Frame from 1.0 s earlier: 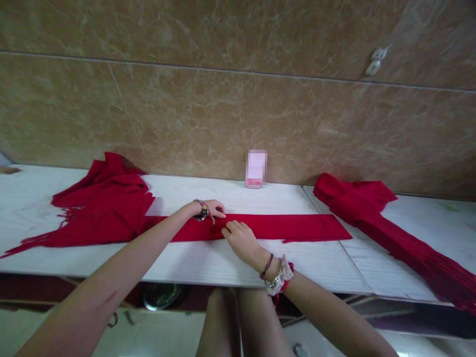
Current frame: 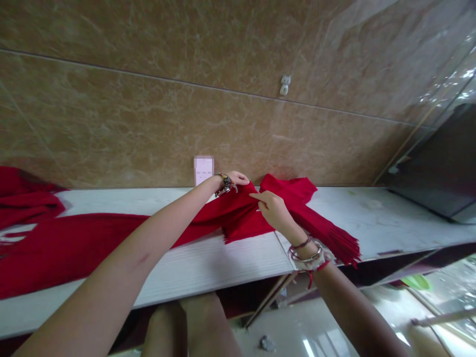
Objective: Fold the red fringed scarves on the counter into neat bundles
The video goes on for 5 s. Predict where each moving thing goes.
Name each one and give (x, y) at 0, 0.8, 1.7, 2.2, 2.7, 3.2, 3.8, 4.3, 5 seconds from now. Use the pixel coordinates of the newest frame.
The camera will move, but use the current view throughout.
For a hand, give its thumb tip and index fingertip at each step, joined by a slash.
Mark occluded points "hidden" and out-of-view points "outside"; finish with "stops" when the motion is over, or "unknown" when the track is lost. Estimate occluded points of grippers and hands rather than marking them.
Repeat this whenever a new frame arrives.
long red fringed scarf: (219, 215) (198, 228) (204, 236) (197, 234) (202, 233) (201, 230) (201, 231) (197, 232) (190, 236)
left hand: (251, 184)/(249, 187) (245, 231)/(245, 220) (239, 234)/(253, 228) (227, 227)/(241, 214) (252, 238)/(257, 222) (250, 233)/(253, 222) (252, 241)/(256, 226) unknown
right hand: (261, 202)/(247, 196) (281, 213)/(271, 208) (286, 220)/(281, 215) (281, 217)/(279, 214) (282, 215)/(280, 211) (277, 211)/(276, 204) (261, 222)/(256, 216) (256, 225)/(251, 219) (219, 231)/(212, 220)

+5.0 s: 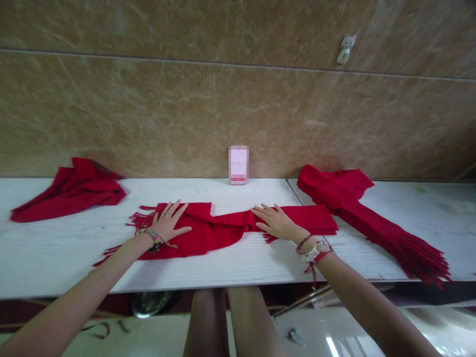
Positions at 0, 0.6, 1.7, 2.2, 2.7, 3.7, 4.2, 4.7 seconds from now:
long red fringed scarf: (227, 226) (231, 224) (223, 227) (215, 228) (219, 231) (201, 235) (195, 236) (194, 239)
left hand: (188, 225)/(186, 203) (149, 219)/(146, 208) (125, 227)/(132, 216) unknown
right hand: (256, 225)/(249, 212) (244, 223)/(236, 208) (236, 230)/(229, 215) (237, 229)/(230, 216) (244, 231)/(236, 219) (249, 227)/(234, 222) (238, 236)/(221, 234) (237, 243)/(223, 242)

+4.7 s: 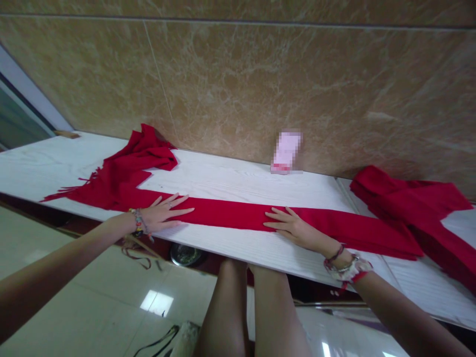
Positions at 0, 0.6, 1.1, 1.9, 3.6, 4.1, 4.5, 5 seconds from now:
long red fringed scarf: (234, 215) (238, 215) (246, 214) (241, 213) (239, 215) (235, 215) (233, 214) (267, 195)
left hand: (180, 220)/(191, 210) (207, 224)/(217, 220) (229, 224)/(240, 215) (254, 224)/(262, 214) (247, 227)/(256, 219) (241, 208)/(239, 205) (252, 208)/(244, 204) (306, 172)/(296, 173)
right hand: (277, 230)/(262, 225) (274, 231)/(264, 228) (279, 229)/(277, 210) (323, 223)/(326, 208) unknown

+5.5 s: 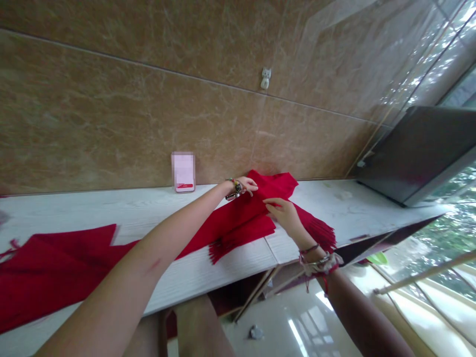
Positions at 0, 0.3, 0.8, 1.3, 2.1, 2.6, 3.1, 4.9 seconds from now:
long red fringed scarf: (202, 234) (189, 243) (175, 241) (172, 240) (174, 248) (175, 248) (176, 245) (172, 254)
left hand: (261, 190)/(259, 188) (241, 233)/(239, 207) (208, 240)/(229, 217) (209, 227)/(225, 213) (219, 241)/(239, 226) (232, 241)/(240, 222) (236, 233)/(236, 218) (11, 265)/(21, 247)
right hand: (265, 205)/(261, 203) (270, 217)/(268, 210) (270, 219)/(259, 211) (258, 227)/(253, 216) (272, 226)/(257, 217) (261, 216)/(250, 206) unknown

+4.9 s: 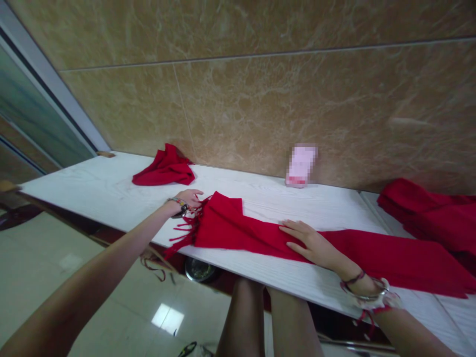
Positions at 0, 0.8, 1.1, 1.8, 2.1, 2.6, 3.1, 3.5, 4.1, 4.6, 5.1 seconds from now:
long red fringed scarf: (286, 244) (276, 238) (277, 237) (266, 236) (263, 236) (262, 236) (252, 233) (254, 234) (260, 231) (252, 231) (255, 232)
right hand: (287, 243)/(277, 230) (290, 242)/(280, 229) (292, 241)/(282, 227) (285, 246)/(273, 242) (286, 244)/(270, 233) (283, 251)/(267, 242) (261, 247)/(245, 240) (252, 252)/(240, 237) (222, 242)/(214, 224) (197, 228)/(181, 220) (197, 229)/(182, 225)

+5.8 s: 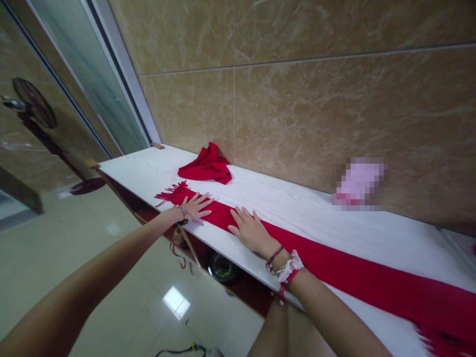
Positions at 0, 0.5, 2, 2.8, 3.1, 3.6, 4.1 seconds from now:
long red fringed scarf: (297, 251) (300, 250) (287, 246) (286, 246) (280, 243) (278, 240) (348, 242)
right hand: (229, 228)/(230, 212) (344, 266)/(341, 246) (378, 296)/(372, 270) (333, 290)/(327, 277) (316, 270)/(311, 268) (307, 264)/(303, 263) (428, 262)/(388, 238)

